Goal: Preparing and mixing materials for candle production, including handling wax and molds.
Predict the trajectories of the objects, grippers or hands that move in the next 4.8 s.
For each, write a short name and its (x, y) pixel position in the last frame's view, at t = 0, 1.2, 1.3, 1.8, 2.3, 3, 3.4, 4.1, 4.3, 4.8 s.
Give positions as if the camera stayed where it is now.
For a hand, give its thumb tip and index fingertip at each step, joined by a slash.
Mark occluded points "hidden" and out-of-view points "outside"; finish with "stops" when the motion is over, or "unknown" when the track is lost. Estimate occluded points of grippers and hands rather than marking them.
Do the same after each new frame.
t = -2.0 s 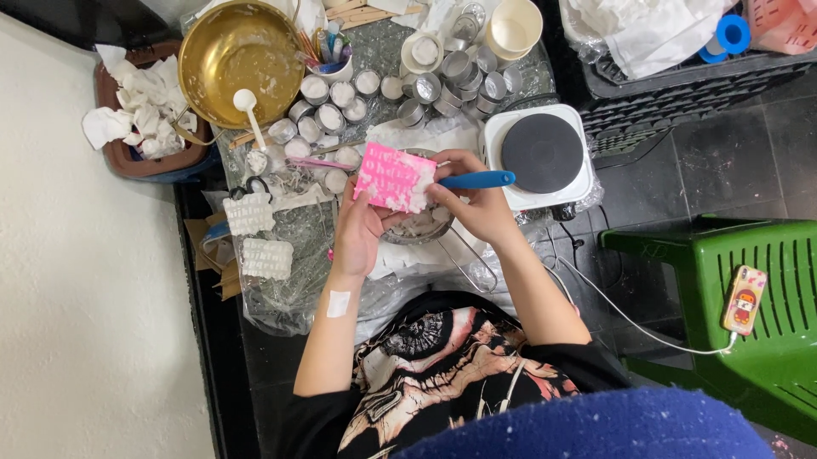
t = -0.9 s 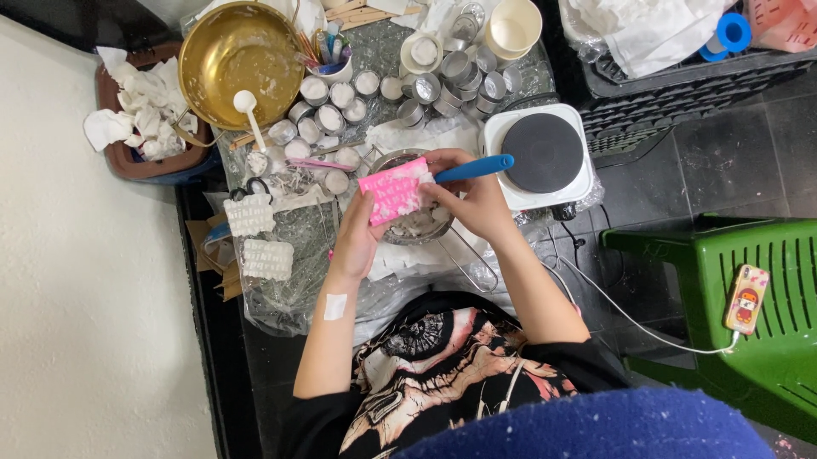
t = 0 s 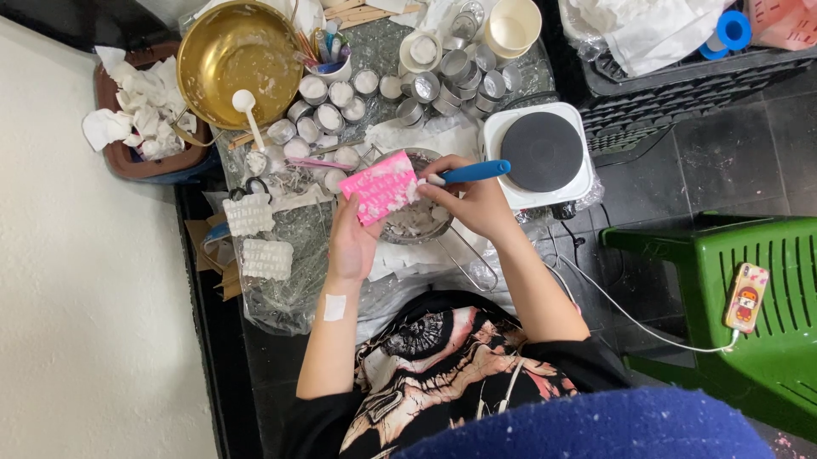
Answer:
pink silicone alphabet mold: (382, 187) (377, 184) (378, 182) (374, 182) (366, 188) (351, 185) stops
blue spatula: (449, 176) (463, 158) (466, 161) (459, 182) stops
left hand: (351, 195)/(366, 174) (342, 191)/(360, 170) (342, 190)/(359, 168) (340, 189)/(356, 167) (332, 197)/(346, 173) (313, 195)/(333, 172) stops
right hand: (423, 190)/(427, 178) (453, 156)/(464, 133) (456, 162)/(468, 136) (473, 190)/(466, 183) (480, 233)/(475, 216) (430, 215)/(422, 198) (476, 240)/(481, 230) (462, 234)/(466, 229) (445, 217)/(433, 207) (455, 218)/(456, 215)

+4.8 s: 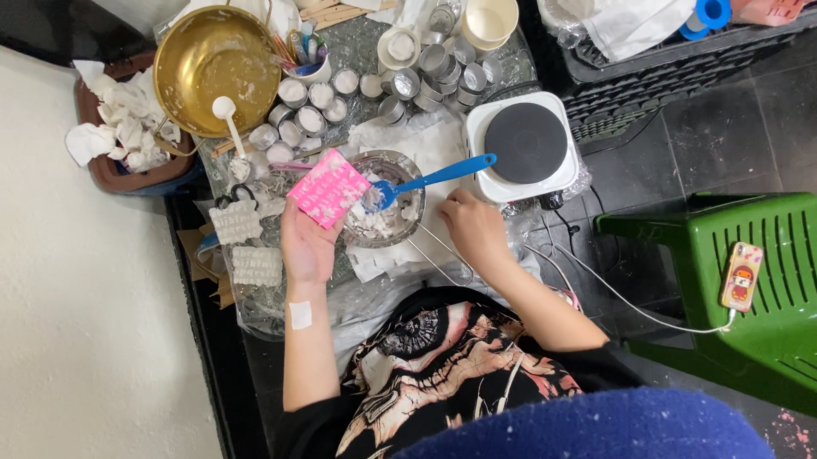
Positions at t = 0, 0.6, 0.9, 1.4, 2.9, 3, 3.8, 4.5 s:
pink silicone alphabet mold: (329, 189) (339, 189) (352, 190) (365, 183) (364, 181) (365, 181) (364, 181) (366, 191)
left hand: (287, 198)/(315, 174) (295, 197)/(323, 174) (313, 199)/(331, 176) (329, 201)/(341, 185) (339, 198)/(342, 179) (339, 198)/(342, 179) (340, 202)/(344, 183) (346, 201)/(348, 189)
right hand: (441, 213)/(442, 210) (403, 215)/(398, 202) (398, 213)/(400, 205) (386, 194)/(390, 180) (384, 197)/(383, 168) (383, 197)/(382, 168) (377, 204)/(374, 169) (383, 182)/(376, 164)

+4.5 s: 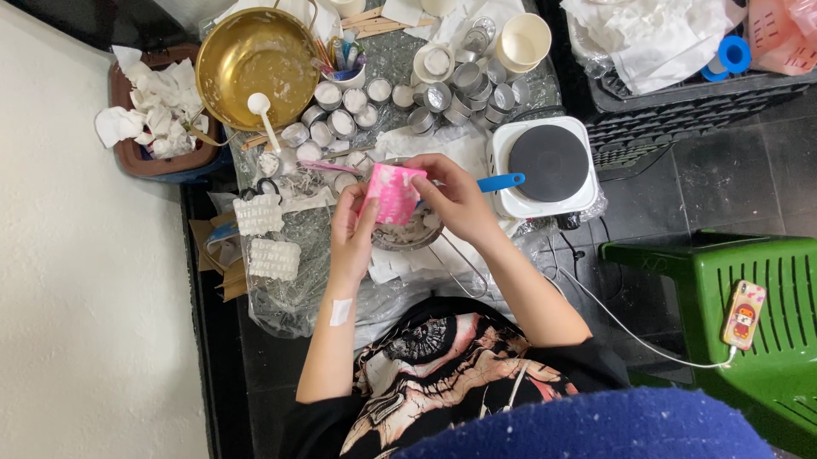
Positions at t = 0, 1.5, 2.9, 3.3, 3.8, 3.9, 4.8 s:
left hand: (375, 200)/(376, 189) (384, 204)/(388, 193) (390, 203)/(389, 192) (396, 202)/(387, 191) (390, 200)/(382, 189) (392, 201)/(383, 189) (378, 196)/(374, 189)
right hand: (413, 184)/(408, 167) (403, 195)/(403, 184) (404, 196)/(400, 184) (408, 194)/(404, 183) (404, 198)/(396, 180) (400, 199)/(396, 185) (409, 188)/(397, 165)

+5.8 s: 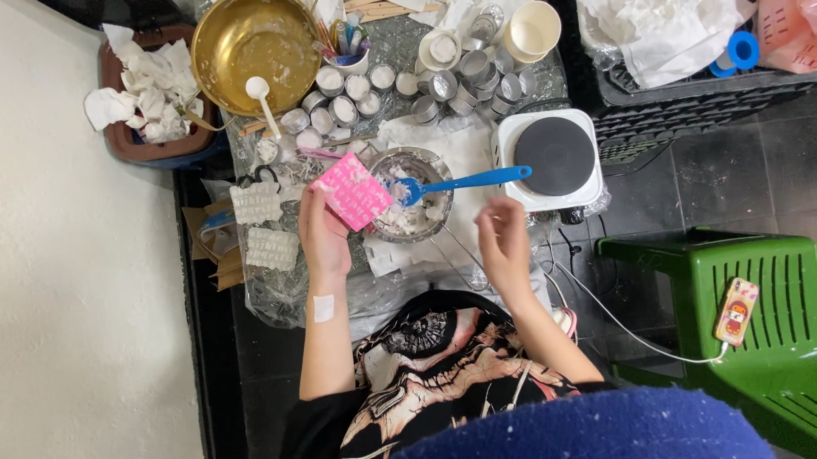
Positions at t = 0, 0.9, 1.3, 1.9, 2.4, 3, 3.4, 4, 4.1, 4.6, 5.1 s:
pink silicone alphabet mold: (351, 191) (311, 229) stops
blue spatula: (465, 181) (464, 191) (461, 196) (484, 182) (460, 191) (471, 189) (469, 182) (454, 188) (455, 195) (465, 176) (456, 169)
steel melting pot with wire handle: (408, 195) (408, 195) (408, 195) (408, 195) (415, 201) (421, 199) stops
left hand: (314, 191)/(325, 178) (294, 202)/(290, 195) (338, 202)/(319, 174) (414, 219)/(376, 178) (449, 259)/(402, 163) (452, 242)/(395, 157) (453, 239)/(395, 157) (450, 238)/(395, 160) (450, 240)/(393, 157) (454, 234)/(400, 155) (454, 240)/(410, 161)
right hand: (485, 214)/(496, 198) (467, 194)/(460, 184) (460, 207)/(459, 195) (482, 173)/(481, 171) (460, 207)/(453, 191) (470, 180)/(469, 180) (464, 173)/(467, 174) (459, 205)/(448, 191) (462, 208)/(449, 194) (462, 179)/(461, 172) (457, 175)/(450, 167)

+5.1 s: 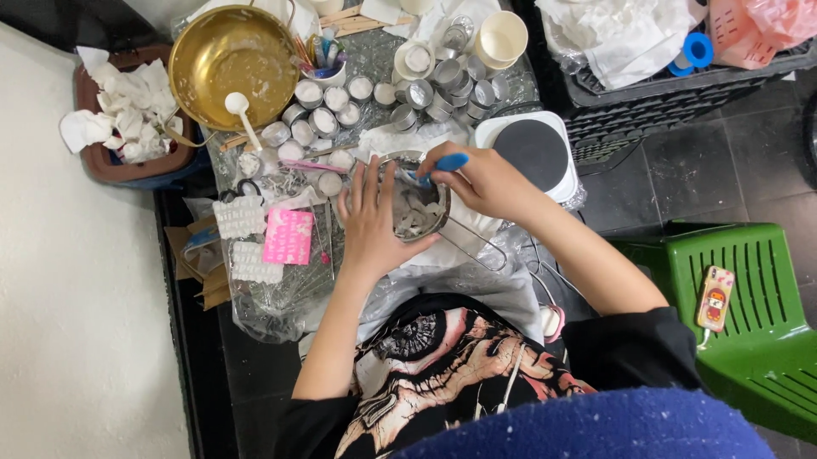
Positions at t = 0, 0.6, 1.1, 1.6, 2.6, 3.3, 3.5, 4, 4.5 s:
blue spatula: (434, 170) (454, 168) (451, 169) (454, 152) (451, 154) (454, 152) (454, 152) (449, 157) (448, 159)
steel melting pot with wire handle: (406, 198) (404, 200) (407, 198) (408, 198) (407, 198) (404, 198) (405, 201) (402, 206) (398, 213)
left hand: (436, 240)/(389, 164) (451, 242)/(433, 192) (457, 245)/(444, 202) (438, 222)/(438, 203) (438, 218)/(443, 206) (439, 209)/(445, 199) (440, 204)/(441, 196) (431, 202)/(430, 197) (423, 210)/(418, 201)
right hand: (435, 175)/(428, 168) (451, 179)/(445, 168) (451, 178)/(445, 167) (453, 147)/(447, 143) (453, 146)/(449, 145) (454, 146)/(449, 146) (453, 148)/(448, 148) (446, 153)/(442, 150) (444, 157)/(440, 155)

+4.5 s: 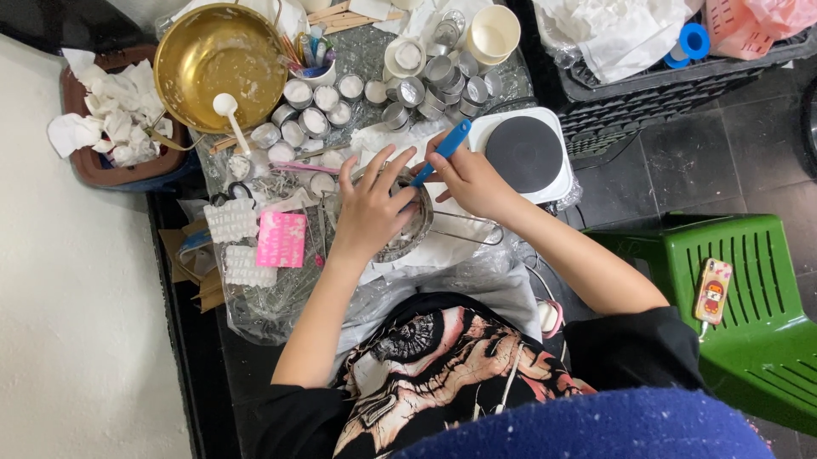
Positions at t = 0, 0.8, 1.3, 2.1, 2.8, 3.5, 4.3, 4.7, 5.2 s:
blue spatula: (437, 157) (426, 184) (440, 163) (419, 192) (438, 194) (429, 218) (451, 195) (433, 188) (408, 163)
steel melting pot with wire handle: (387, 213) (384, 209) (386, 204) (388, 204) (393, 203) (391, 200) (394, 202) (391, 201) (391, 194)
left hand: (413, 209)/(407, 200) (423, 253)/(371, 175) (413, 234)/(374, 182) (413, 250)/(356, 159) (422, 248)/(362, 160) (430, 236)/(356, 162) (432, 242)/(352, 168) (429, 234)/(351, 164) (424, 232)/(369, 170)
right hand: (432, 155)/(428, 153) (432, 193)/(426, 186) (444, 164)/(440, 162) (424, 213)/(418, 201) (429, 185)/(436, 191) (419, 198)/(418, 217) (446, 195)/(460, 190) (430, 193)/(438, 183) (407, 166)/(409, 156)

